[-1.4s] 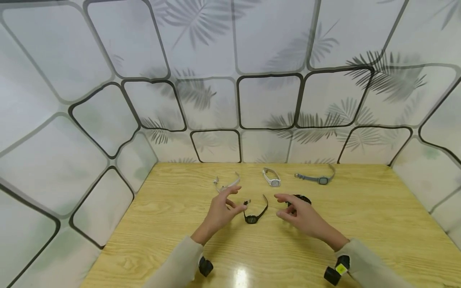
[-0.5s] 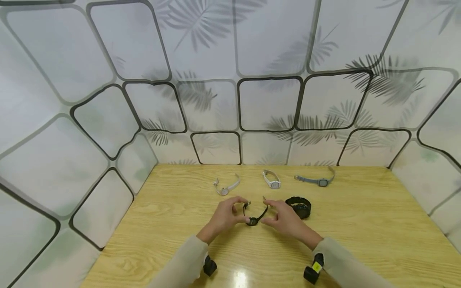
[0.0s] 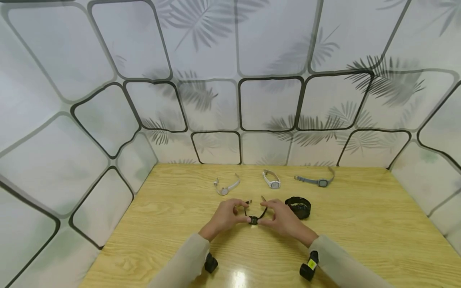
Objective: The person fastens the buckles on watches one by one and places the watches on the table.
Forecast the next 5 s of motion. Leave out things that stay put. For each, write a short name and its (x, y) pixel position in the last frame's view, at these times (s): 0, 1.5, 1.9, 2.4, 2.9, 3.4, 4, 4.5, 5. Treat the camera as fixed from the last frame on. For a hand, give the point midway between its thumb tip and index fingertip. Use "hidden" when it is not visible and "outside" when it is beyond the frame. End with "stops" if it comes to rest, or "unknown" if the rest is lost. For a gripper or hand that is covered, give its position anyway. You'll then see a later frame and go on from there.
left hand: (250, 213) (249, 215) (250, 212) (252, 210) (254, 208) (254, 205) stops
right hand: (259, 212) (261, 213) (262, 211) (265, 208) (266, 206) (267, 206) (266, 203) (266, 198) (268, 197)

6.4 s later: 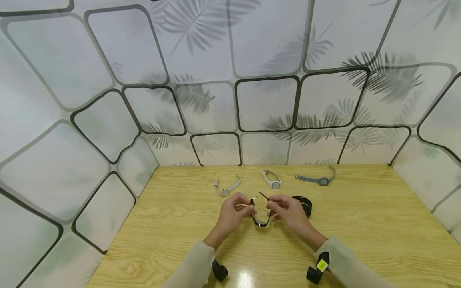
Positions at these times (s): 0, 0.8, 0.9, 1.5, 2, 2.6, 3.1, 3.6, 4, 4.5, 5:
slim black digital watch: (261, 223) (261, 226) (261, 226) (261, 225) (262, 224) (263, 224) (262, 223) (259, 223) (259, 225) (257, 222) (252, 215)
right hand: (267, 201) (266, 203) (266, 204) (264, 205) (261, 205) (260, 205) (262, 209) (262, 211) (261, 212) (263, 210) (262, 197)

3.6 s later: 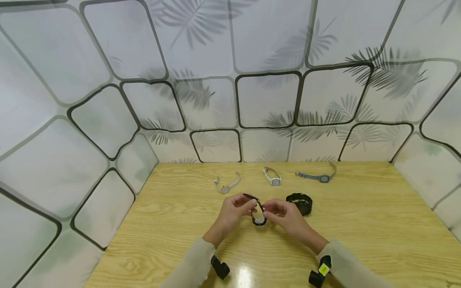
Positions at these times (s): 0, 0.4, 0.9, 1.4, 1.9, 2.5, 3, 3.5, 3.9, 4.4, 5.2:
slim black digital watch: (259, 221) (260, 222) (258, 220) (253, 213) (254, 210) (255, 211) (256, 212) (258, 214) (259, 216) stops
left hand: (256, 202) (258, 205) (259, 202) (260, 202) (262, 202) (262, 201) (263, 203) (264, 203) (265, 204) stops
right hand: (262, 209) (261, 210) (263, 207) (262, 194) (257, 198) (263, 193) (265, 190) (266, 189) (267, 189) stops

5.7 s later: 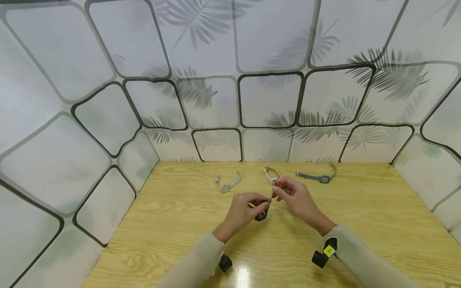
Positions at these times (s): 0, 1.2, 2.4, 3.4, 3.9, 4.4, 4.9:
left hand: (269, 202) (266, 197) stops
right hand: (273, 186) (270, 187) (271, 195) (271, 192) (268, 198) stops

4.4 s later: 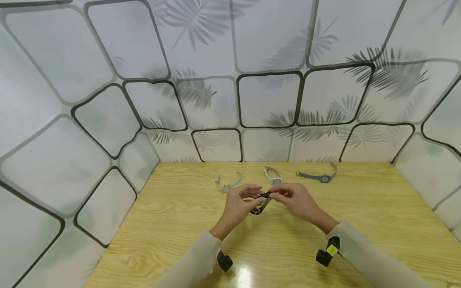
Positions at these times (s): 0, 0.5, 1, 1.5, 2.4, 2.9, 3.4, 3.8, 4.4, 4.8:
left hand: (263, 193) (263, 195) (263, 194) (265, 195) (266, 195) (265, 193) (258, 185) (260, 188) (263, 199) (263, 202)

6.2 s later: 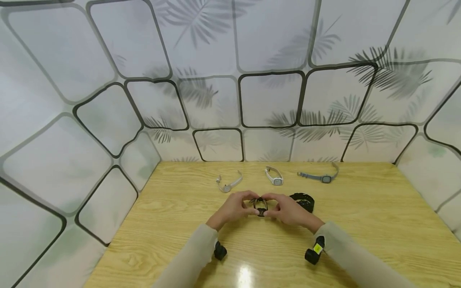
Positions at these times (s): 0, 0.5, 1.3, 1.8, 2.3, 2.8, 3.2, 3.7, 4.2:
left hand: (260, 204) (260, 206) (260, 206) (260, 206) (258, 204) (246, 196) (233, 189) (221, 185) (219, 183)
right hand: (262, 204) (261, 206) (262, 206) (262, 206) (262, 202) (259, 191) (250, 185) (238, 181) (234, 179)

